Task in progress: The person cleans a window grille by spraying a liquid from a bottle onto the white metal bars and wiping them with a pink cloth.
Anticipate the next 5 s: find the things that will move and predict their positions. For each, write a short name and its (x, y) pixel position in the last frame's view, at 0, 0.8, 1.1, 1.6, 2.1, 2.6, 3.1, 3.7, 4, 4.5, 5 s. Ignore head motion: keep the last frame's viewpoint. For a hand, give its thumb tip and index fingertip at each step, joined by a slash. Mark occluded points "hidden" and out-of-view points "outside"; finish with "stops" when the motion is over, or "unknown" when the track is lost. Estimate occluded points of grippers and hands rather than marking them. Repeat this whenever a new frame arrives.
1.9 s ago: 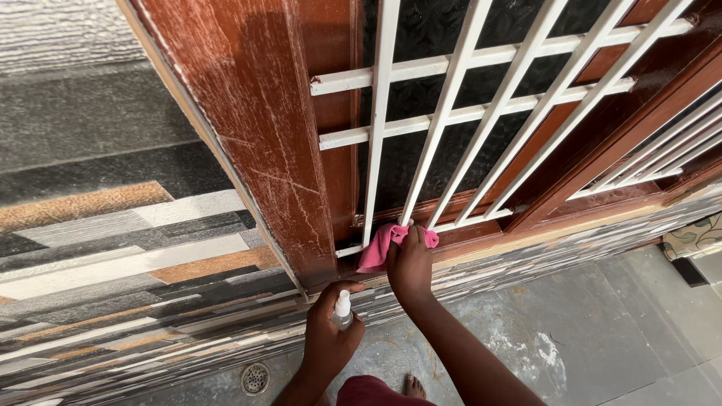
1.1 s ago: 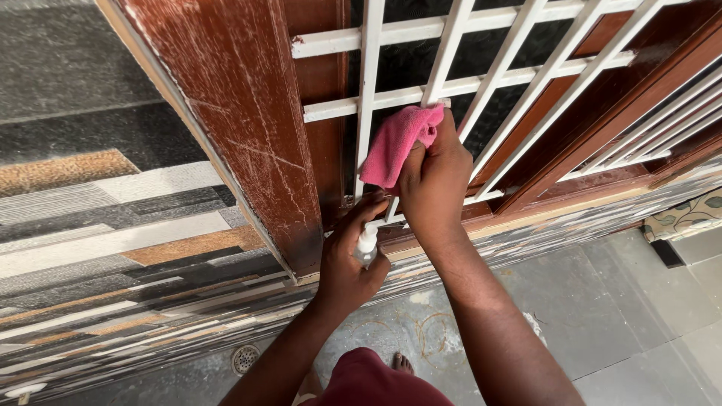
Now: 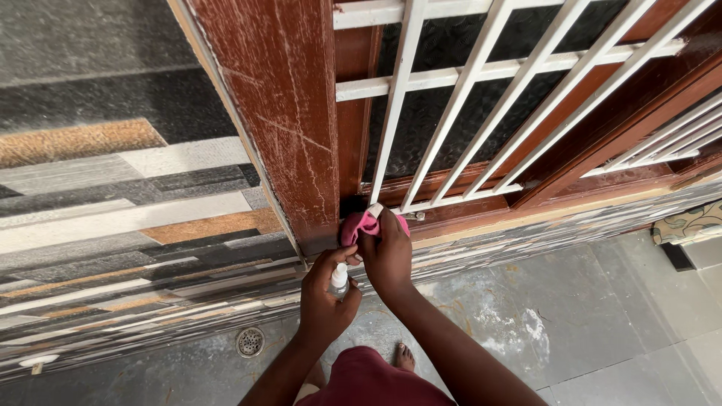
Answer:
pink cloth: (367, 226) (388, 181) (397, 163) (384, 160) (376, 168) (370, 217) (361, 236) (425, 244) (425, 258) (429, 261) (437, 265)
small clear spray bottle: (338, 283) (322, 290) (319, 291) (329, 284) (336, 280) (335, 280) (327, 281) (342, 279) (352, 274) (364, 271) (362, 266)
left hand: (352, 283)/(355, 247) (336, 288)/(337, 250) (335, 289)/(335, 252) (344, 283)/(346, 246) (351, 276)/(352, 240) (347, 277)/(351, 242) (343, 278)/(341, 243) (365, 282)/(339, 240) (372, 264)/(355, 228) (381, 261)/(362, 237) (380, 257)/(355, 231)
right hand: (367, 231)/(373, 215) (381, 178)/(422, 132) (413, 162)/(476, 127) (382, 154)/(412, 124) (389, 164)/(397, 166) (374, 227)/(378, 213) (357, 248)/(354, 225) (438, 253)/(428, 232) (431, 263)/(425, 243) (438, 266)/(427, 250) (439, 269)/(431, 255)

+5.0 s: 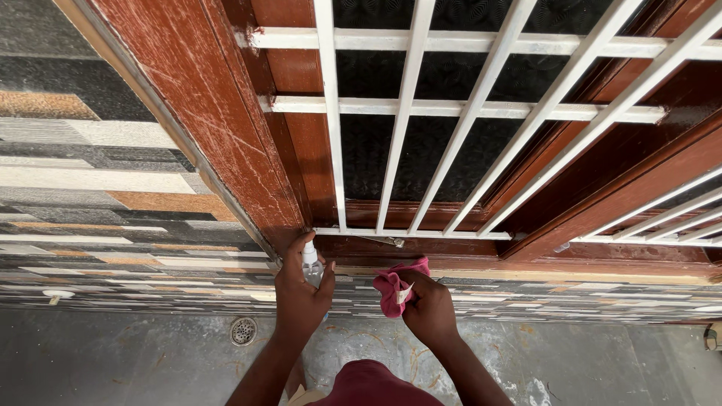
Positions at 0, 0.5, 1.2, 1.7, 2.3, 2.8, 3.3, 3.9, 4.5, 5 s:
pink cloth: (397, 288) (342, 255) (330, 239) (321, 246) (315, 246) (326, 249) (335, 257) (332, 248) (344, 247) (357, 260)
small clear spray bottle: (312, 270) (291, 278) (272, 276) (280, 282) (283, 274) (293, 282) (306, 287) (287, 284) (311, 287) (304, 283)
left hand: (333, 265)/(313, 235) (315, 275)/(291, 242) (295, 279)/(288, 245) (294, 289)/(294, 256) (300, 280)/(293, 244) (310, 288)/(301, 254) (320, 296)/(315, 259) (301, 293)/(299, 255) (324, 300)/(321, 259) (321, 293)/(317, 252)
right hand: (399, 292)/(393, 275) (350, 282)/(344, 241) (318, 255)/(325, 232) (317, 252)/(315, 227) (309, 242)/(311, 217) (320, 265)/(321, 232) (329, 274)/(342, 246) (318, 267)/(318, 240) (336, 269)/(336, 239) (332, 281)/(345, 245)

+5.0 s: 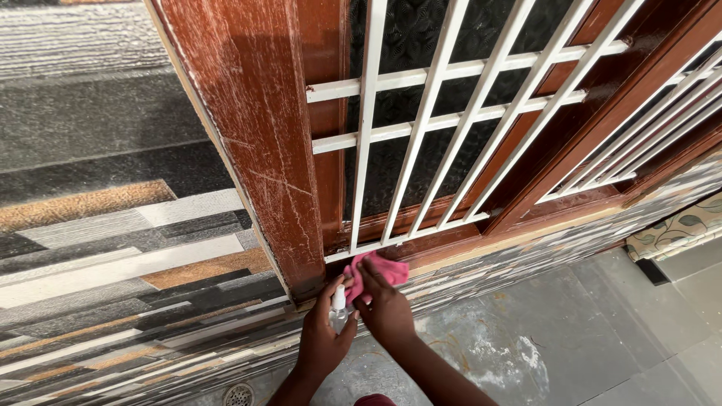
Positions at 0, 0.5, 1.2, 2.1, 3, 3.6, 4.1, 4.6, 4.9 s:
pink cloth: (373, 274) (361, 278) (378, 276) (363, 277) (359, 282) (352, 289) (384, 279) (371, 280) (342, 252)
small clear spray bottle: (338, 310) (329, 318) (334, 324) (334, 326) (318, 332) (318, 332) (351, 313) (349, 315) (322, 309)
metal window stay arm: (388, 245) (388, 245) (388, 245) (388, 245) (388, 245) (375, 256) (373, 258) (357, 268) (363, 273)
left hand: (357, 314)/(342, 276) (346, 318)/(331, 284) (354, 326)/(337, 290) (354, 328)/(338, 291) (339, 335)/(322, 297) (339, 337)/(322, 299) (373, 316)/(344, 270) (372, 312)/(349, 269) (345, 302)/(317, 260)
right hand: (357, 301)/(358, 264) (351, 311)/(342, 267) (387, 273)/(386, 258) (370, 271)/(375, 250) (376, 266)/(390, 255) (363, 251)/(377, 258) (402, 267)/(409, 271) (384, 266)/(390, 262) (342, 272)/(347, 243)

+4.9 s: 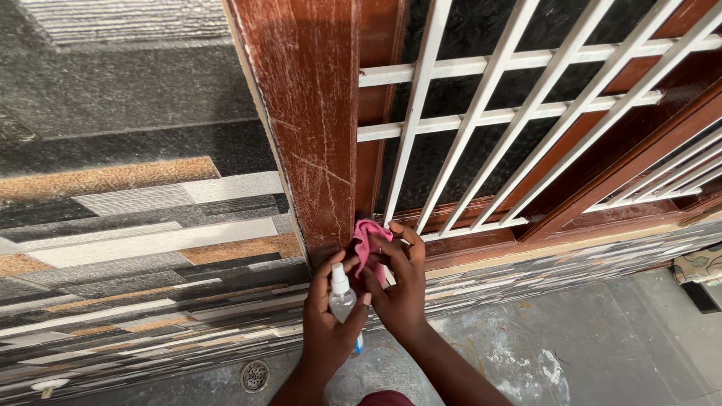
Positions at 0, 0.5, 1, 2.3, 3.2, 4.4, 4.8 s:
pink cloth: (369, 246) (358, 239) (360, 271) (374, 252) (379, 262) (473, 258) (475, 253)
small clear spray bottle: (343, 301) (314, 315) (319, 310) (335, 317) (334, 320) (366, 315) (377, 296)
metal window stay arm: (372, 268) (358, 275) stops
left hand: (367, 297)/(342, 252) (337, 313)/(315, 273) (343, 307)/(322, 266) (355, 318)/(341, 279) (354, 319)/(336, 283) (377, 303)/(364, 267) (387, 302)/(375, 265)
right hand: (367, 267)/(374, 237) (340, 269)/(355, 238) (365, 291)/(362, 272) (372, 283)/(372, 256) (367, 289)/(372, 257) (452, 277)/(473, 240) (458, 279)/(474, 238)

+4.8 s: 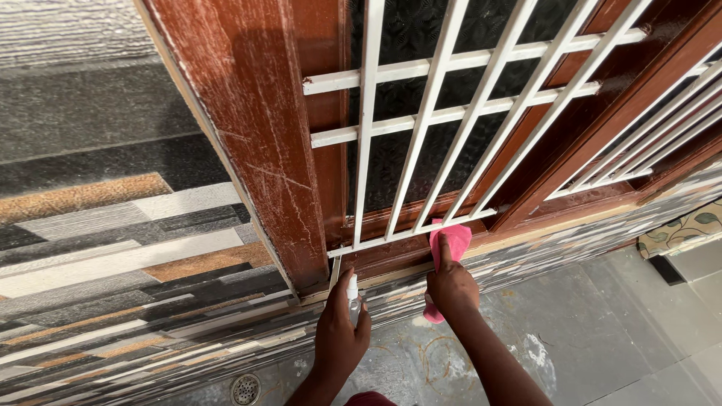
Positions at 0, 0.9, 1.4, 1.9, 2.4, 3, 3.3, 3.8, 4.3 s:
pink cloth: (449, 249) (452, 246) (453, 246) (452, 245) (452, 244) (452, 242) (452, 241) (373, 273) (371, 268)
small clear spray bottle: (353, 300) (362, 276) (369, 275) (373, 277) (390, 265) (393, 268) (355, 283) (347, 288) (345, 292)
left hand: (364, 305)/(349, 269) (370, 277)/(358, 250) (377, 272)/(364, 252) (381, 273)/(369, 253) (402, 264)/(389, 245) (403, 267)/(392, 243) (366, 280)/(339, 249) (361, 290)/(342, 246) (363, 297)/(344, 249)
right hand: (434, 276)/(447, 235) (438, 282)/(452, 238) (440, 278)/(454, 237) (436, 277)/(449, 236) (437, 279)/(453, 242) (433, 274)/(452, 233) (435, 276)/(447, 236) (359, 303)/(368, 256) (360, 298)/(360, 257)

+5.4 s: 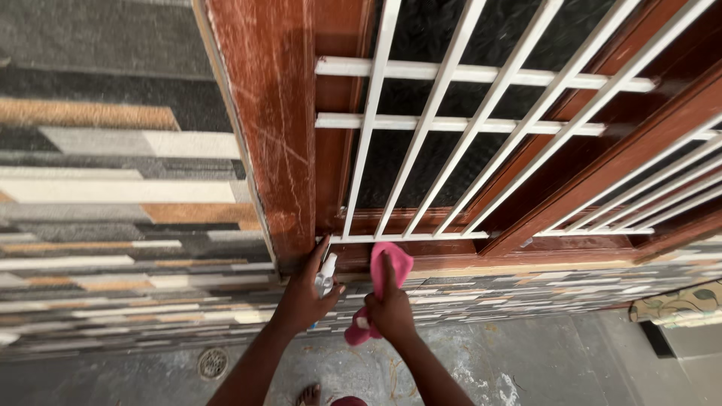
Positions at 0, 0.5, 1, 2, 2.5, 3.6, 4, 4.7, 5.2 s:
pink cloth: (388, 271) (363, 253) (385, 262) (407, 249) (353, 255) (400, 256) (360, 247) (357, 258) (399, 253)
small clear spray bottle: (324, 280) (315, 276) (313, 275) (313, 269) (310, 269) (312, 268) stops
left hand: (343, 287)/(327, 234) (332, 285)/(317, 232) (331, 283)/(317, 231) (329, 274)/(317, 226) (323, 273)/(316, 226) (327, 275)/(318, 226) (326, 279)/(322, 229) (330, 279)/(322, 228) (333, 278)/(324, 230)
right hand: (372, 299)/(390, 257) (348, 278)/(364, 241) (360, 283)/(393, 249) (373, 276)/(411, 235) (331, 288)/(354, 244) (389, 258)/(411, 226) (333, 267)/(356, 230) (343, 282)/(346, 238) (386, 271)/(396, 240)

